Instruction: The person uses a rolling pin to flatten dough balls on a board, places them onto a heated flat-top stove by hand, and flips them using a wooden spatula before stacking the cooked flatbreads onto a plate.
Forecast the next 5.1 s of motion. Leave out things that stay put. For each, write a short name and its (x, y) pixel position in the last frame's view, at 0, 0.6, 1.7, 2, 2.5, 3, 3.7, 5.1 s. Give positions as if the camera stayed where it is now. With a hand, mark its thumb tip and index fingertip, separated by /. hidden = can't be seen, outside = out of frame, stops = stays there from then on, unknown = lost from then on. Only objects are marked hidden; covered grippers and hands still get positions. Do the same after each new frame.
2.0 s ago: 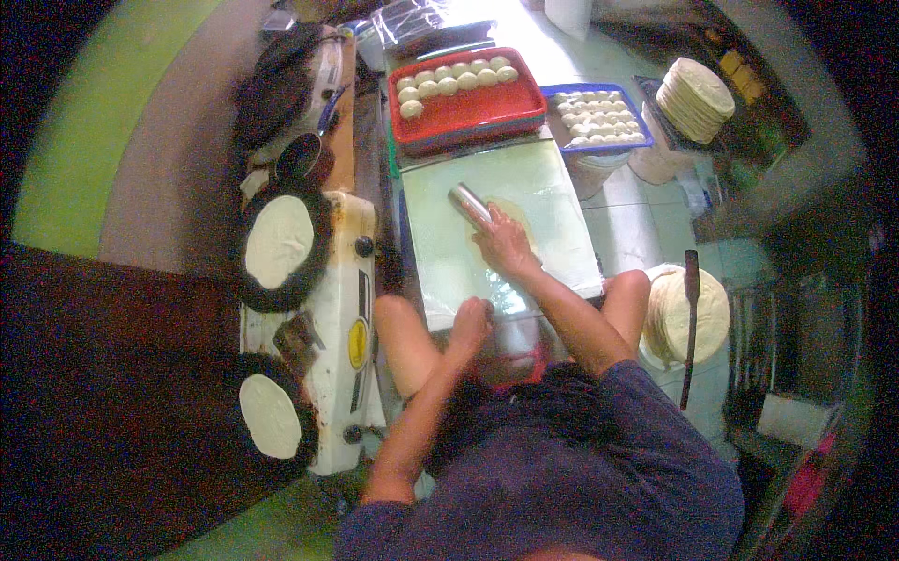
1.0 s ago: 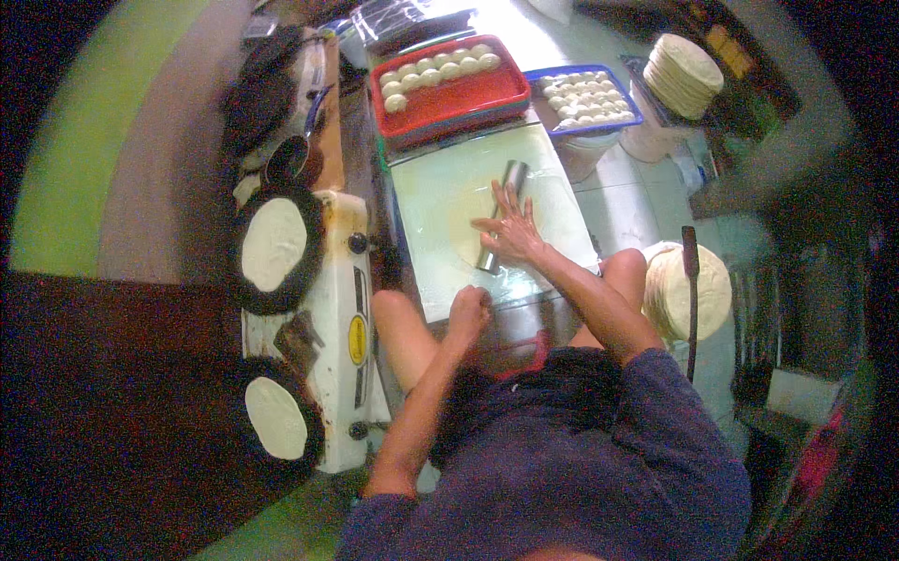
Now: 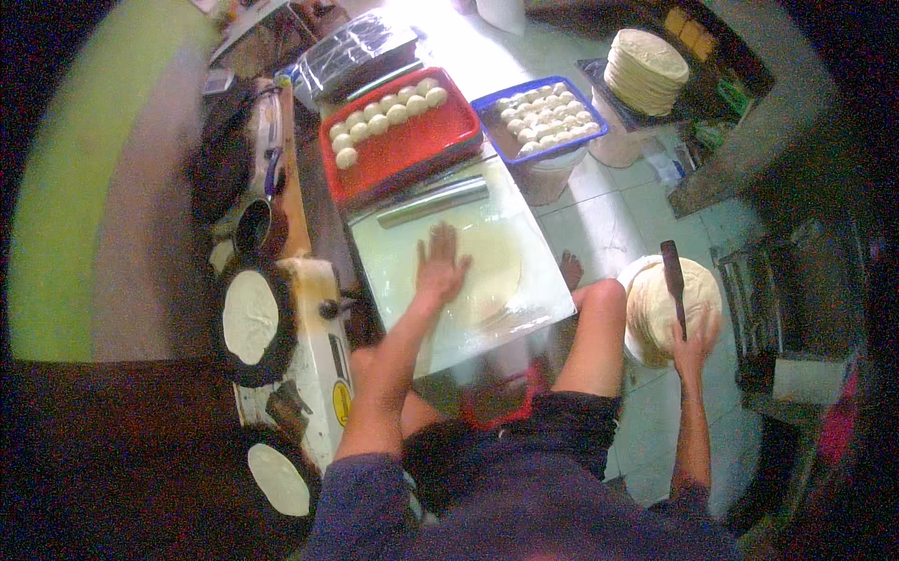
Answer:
long wooden spatula: (680, 309) (562, 255) (262, 499) (279, 483) (260, 451) (262, 491) (708, 334) (699, 316)
round flatbread: (278, 480) (278, 480) (267, 495) (270, 493) (283, 478) (267, 493) (682, 263) (668, 306)
left hand: (470, 258)/(451, 227) (401, 330)/(366, 314) (390, 457)/(379, 445) (316, 472)/(307, 460) (284, 480)/(282, 456) (208, 491)/(184, 480) (575, 301)/(575, 289) (552, 302)/(553, 272)
right hand: (677, 324)/(708, 302) (615, 325)/(613, 305) (297, 455)/(287, 457) (343, 413)/(321, 423) (317, 380)/(307, 378) (297, 458)/(282, 459) (707, 359)/(708, 331) (686, 354)/(686, 352)

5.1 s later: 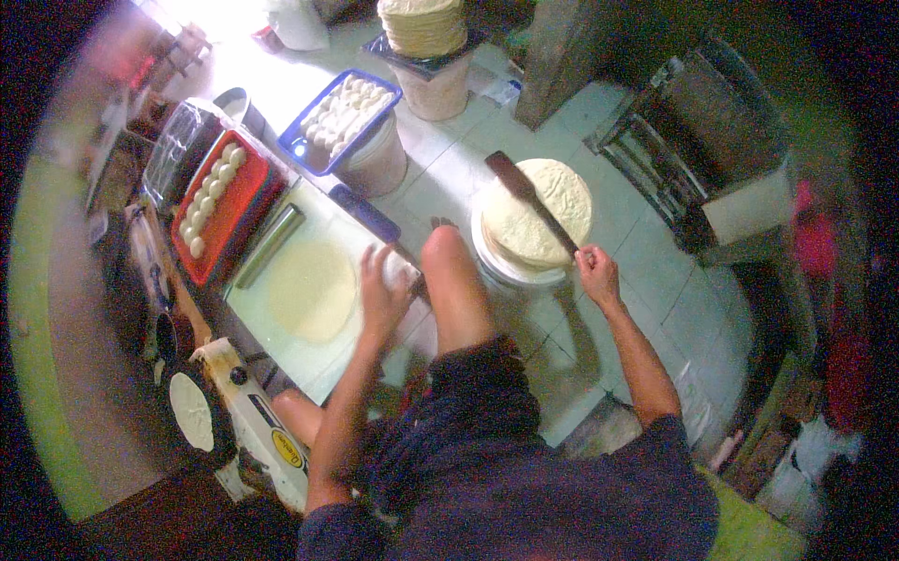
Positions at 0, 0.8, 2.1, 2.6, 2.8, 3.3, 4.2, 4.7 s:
clear plastic sheet: (312, 292) (239, 229) (233, 225) (233, 225) (233, 225) (233, 225) (233, 225) (239, 235)
thin dough round: (312, 289) (312, 289) (323, 317) (256, 515) (241, 556) (289, 530) (284, 539) (284, 539)
left hand: (405, 274)/(391, 248) (180, 229)/(168, 220) (313, 318)/(319, 320) (259, 523)/(259, 518) outside (295, 529)/(285, 530) (313, 534)/(314, 524) (213, 309)/(212, 324)
right hand: (583, 251)/(584, 249) (312, 244)/(315, 242) (321, 311)/(300, 309) (241, 500)/(231, 510) (238, 537)/(234, 544) (290, 528)/(283, 526) (272, 450)/(272, 448) (280, 166)/(296, 156)

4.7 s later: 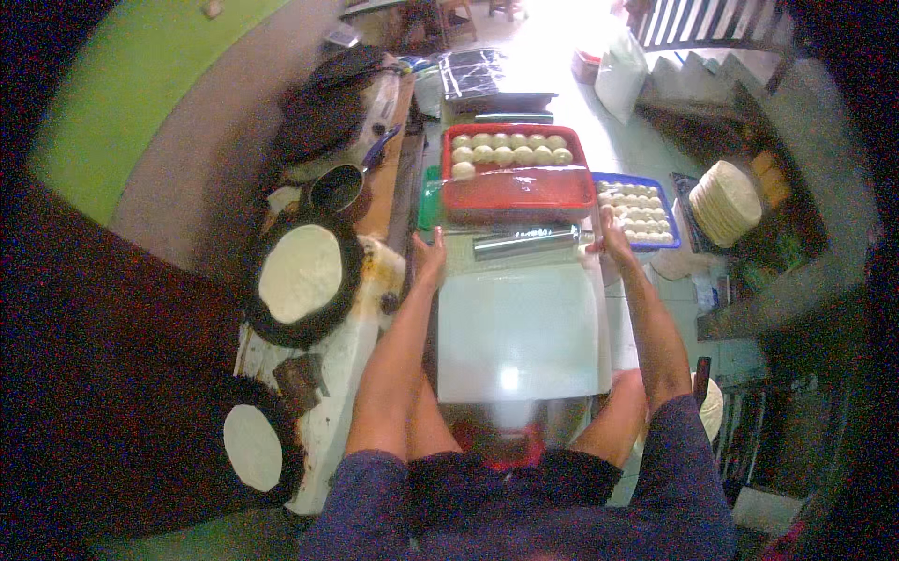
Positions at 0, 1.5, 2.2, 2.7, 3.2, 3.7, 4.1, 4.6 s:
steel rolling pin: (527, 244) (527, 244) (527, 244) (531, 285) (528, 330) (534, 306) (520, 313) (531, 309)
clear plastic sheet: (517, 203) (541, 255) (540, 320) (530, 322) stops
piece of pale dough: (462, 171) (518, 329) (532, 329) (532, 329) (528, 321) (531, 320) (531, 323) (539, 320)
left hand: (431, 223)/(404, 227) (480, 260)/(477, 255) (469, 367)/(465, 350) (503, 403)/(507, 387) (506, 398)/(510, 390) (499, 392)/(501, 387) stops
right hand: (597, 201)/(599, 201) (487, 323)/(511, 285) (608, 308)/(607, 294) (505, 299)/(490, 272) (508, 331)/(499, 307) (518, 317)/(516, 290) (506, 315)/(507, 291) (520, 301)/(527, 279)

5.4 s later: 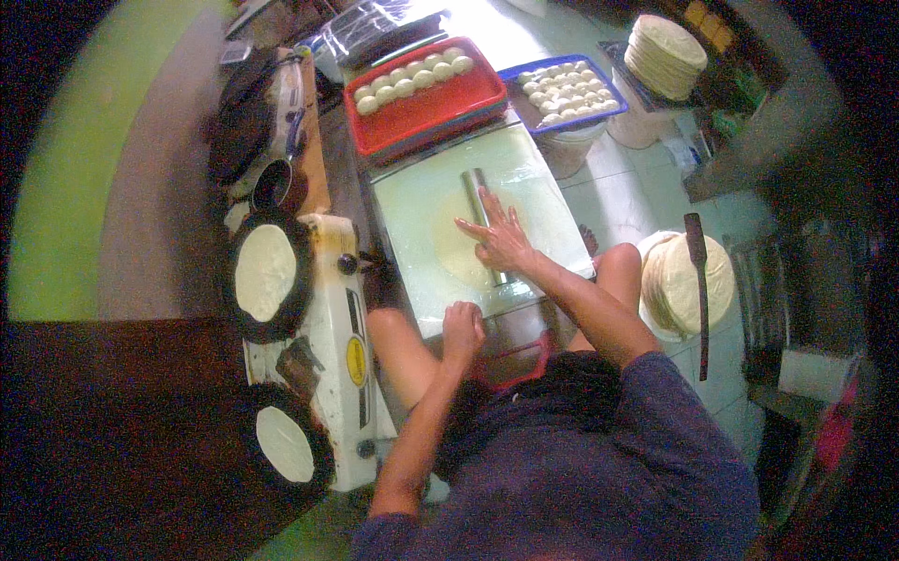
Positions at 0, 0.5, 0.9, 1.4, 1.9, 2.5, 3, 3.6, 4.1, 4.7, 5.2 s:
steel rolling pin: (489, 227) (467, 187) (457, 164) stops
long wooden spatula: (701, 292) (701, 292) (697, 259) (686, 250) (315, 286) (283, 274) (283, 282) (319, 218) (288, 256) (714, 281) (705, 315)
round flatbread: (265, 272) (265, 272) (265, 272) (265, 272) (265, 272) (261, 284) (258, 278) (286, 275) (277, 274) (699, 236) (692, 277)
left hand: (474, 318)/(476, 311) (472, 316)/(473, 309) (489, 233)/(474, 201) (522, 252)/(494, 222) (432, 292)/(416, 274) (355, 336)/(354, 326) (282, 296)/(277, 287) (278, 278)/(279, 264) (218, 267)/(202, 243) (607, 260)/(611, 253) (678, 278)/(664, 276)
right hand: (482, 245)/(460, 225) (455, 198)/(438, 177) (679, 240)/(698, 224) (688, 309)/(696, 294) (407, 259)/(393, 256) (312, 245)/(300, 244) (351, 250)/(329, 251) (389, 184)/(378, 180) (319, 244)/(301, 241) (723, 316)/(722, 289) (715, 337)/(717, 320)

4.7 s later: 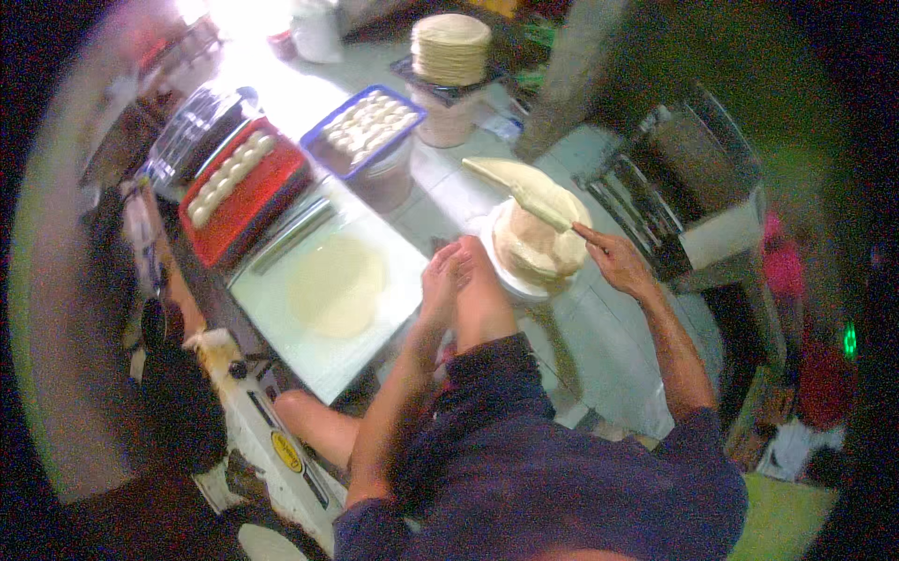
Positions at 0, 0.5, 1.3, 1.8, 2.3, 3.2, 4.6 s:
long wooden spatula: (556, 220) (584, 249) (552, 229) (485, 194) stops
clear plastic sheet: (334, 288) (334, 288) (334, 288) (334, 291) (261, 200) (245, 206) (245, 206)
round flatbread: (527, 189) (560, 222) (525, 209) stops
piece of pale dough: (339, 285) (339, 285) (339, 285) (339, 285) (339, 285) (331, 286) (163, 397)
left hand: (447, 256)/(450, 248) (525, 237)/(513, 242) (441, 284)/(429, 261) (317, 306)/(309, 299) (225, 204)/(215, 193) (304, 302)/(312, 310) (176, 389)/(165, 390)
right hand: (584, 245)/(570, 223) (598, 268)/(593, 253) (575, 272)/(575, 266) (508, 277)/(509, 272) (310, 250)/(312, 250) (327, 266)/(314, 280) (183, 386)/(172, 378)

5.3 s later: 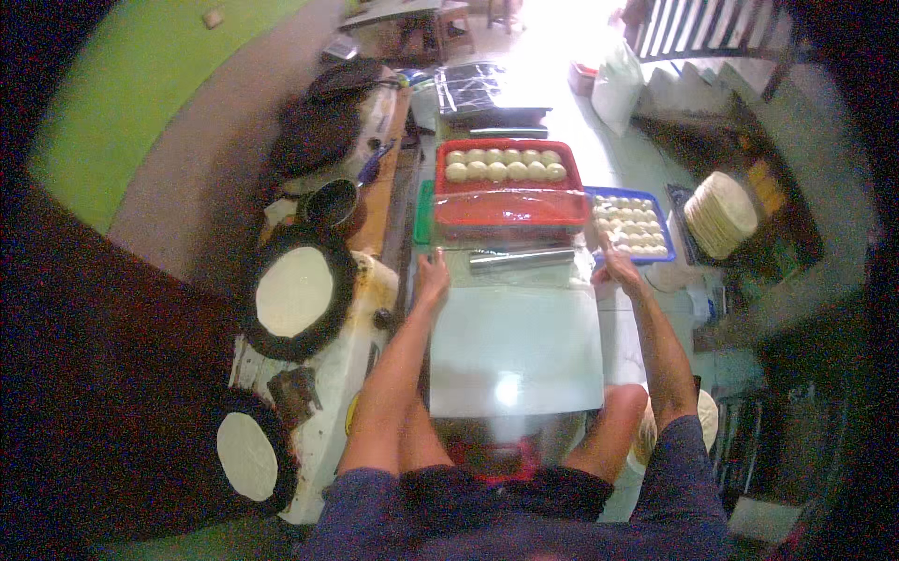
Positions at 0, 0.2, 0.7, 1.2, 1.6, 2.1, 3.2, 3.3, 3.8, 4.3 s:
steel rolling pin: (523, 259) (523, 259) (523, 259) (523, 259) (523, 259) (523, 259) (536, 271) (518, 309) (515, 367) (522, 343)
clear plastic sheet: (511, 224) (506, 308) (520, 317) (515, 311) (532, 306) (522, 276) (523, 355) stops
piece of pale dough: (556, 173) (556, 173) (561, 182) (489, 203) (506, 224) (504, 366) (522, 360) stops
left hand: (455, 259)/(435, 266) (452, 302)/(424, 297) (476, 319)/(471, 285) (476, 317)/(469, 310) (480, 302)/(473, 299) (461, 287)/(455, 286) (495, 429)/(500, 413) (495, 436)/(499, 420) (499, 435)/(500, 422) (492, 428)/(491, 419)
right hand: (608, 250)/(609, 251) (598, 233)/(605, 226) (545, 163)/(548, 160) (489, 210)/(493, 215) (507, 231)/(506, 225) (478, 365)/(488, 329) (521, 285)/(509, 259) (503, 322)/(490, 297) (495, 369)/(489, 344) (505, 353)/(502, 329)

